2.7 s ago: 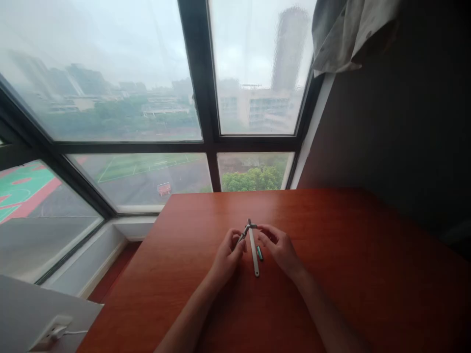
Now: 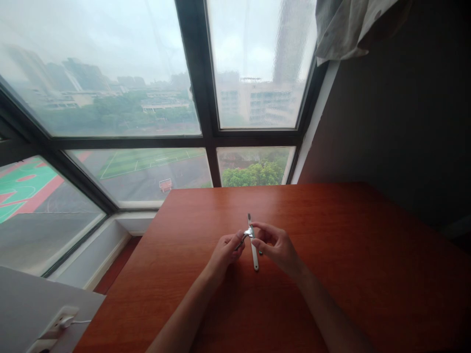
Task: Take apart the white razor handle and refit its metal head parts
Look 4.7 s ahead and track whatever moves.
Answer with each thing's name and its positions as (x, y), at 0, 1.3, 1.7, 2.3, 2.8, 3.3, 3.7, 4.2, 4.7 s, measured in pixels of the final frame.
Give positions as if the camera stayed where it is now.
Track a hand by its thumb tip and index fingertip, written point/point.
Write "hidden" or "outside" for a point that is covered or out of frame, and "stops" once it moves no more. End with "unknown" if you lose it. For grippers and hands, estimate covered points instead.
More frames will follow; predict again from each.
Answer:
metal razor handle: (241, 241) (242, 242) (240, 240) (236, 237) (236, 239) (239, 232) stops
white toothbrush: (253, 244) (253, 244) (253, 244) (253, 244) (249, 242) (254, 226) (270, 226) (264, 230) (265, 230)
left hand: (244, 232)/(237, 255) (244, 231)/(249, 243) (242, 229)/(247, 241) (237, 227)/(244, 235) (237, 227)/(243, 239) (240, 231)/(246, 236) (238, 231)/(244, 229) (239, 230)/(243, 230) (238, 230)/(240, 229)
right hand: (253, 242)/(249, 227) (260, 237)/(256, 225) (259, 237)/(256, 225) (260, 231)/(260, 232) (249, 240)/(253, 240) (256, 227)/(254, 234) (275, 228)/(268, 229) (270, 235)/(263, 234) (271, 234)/(263, 230)

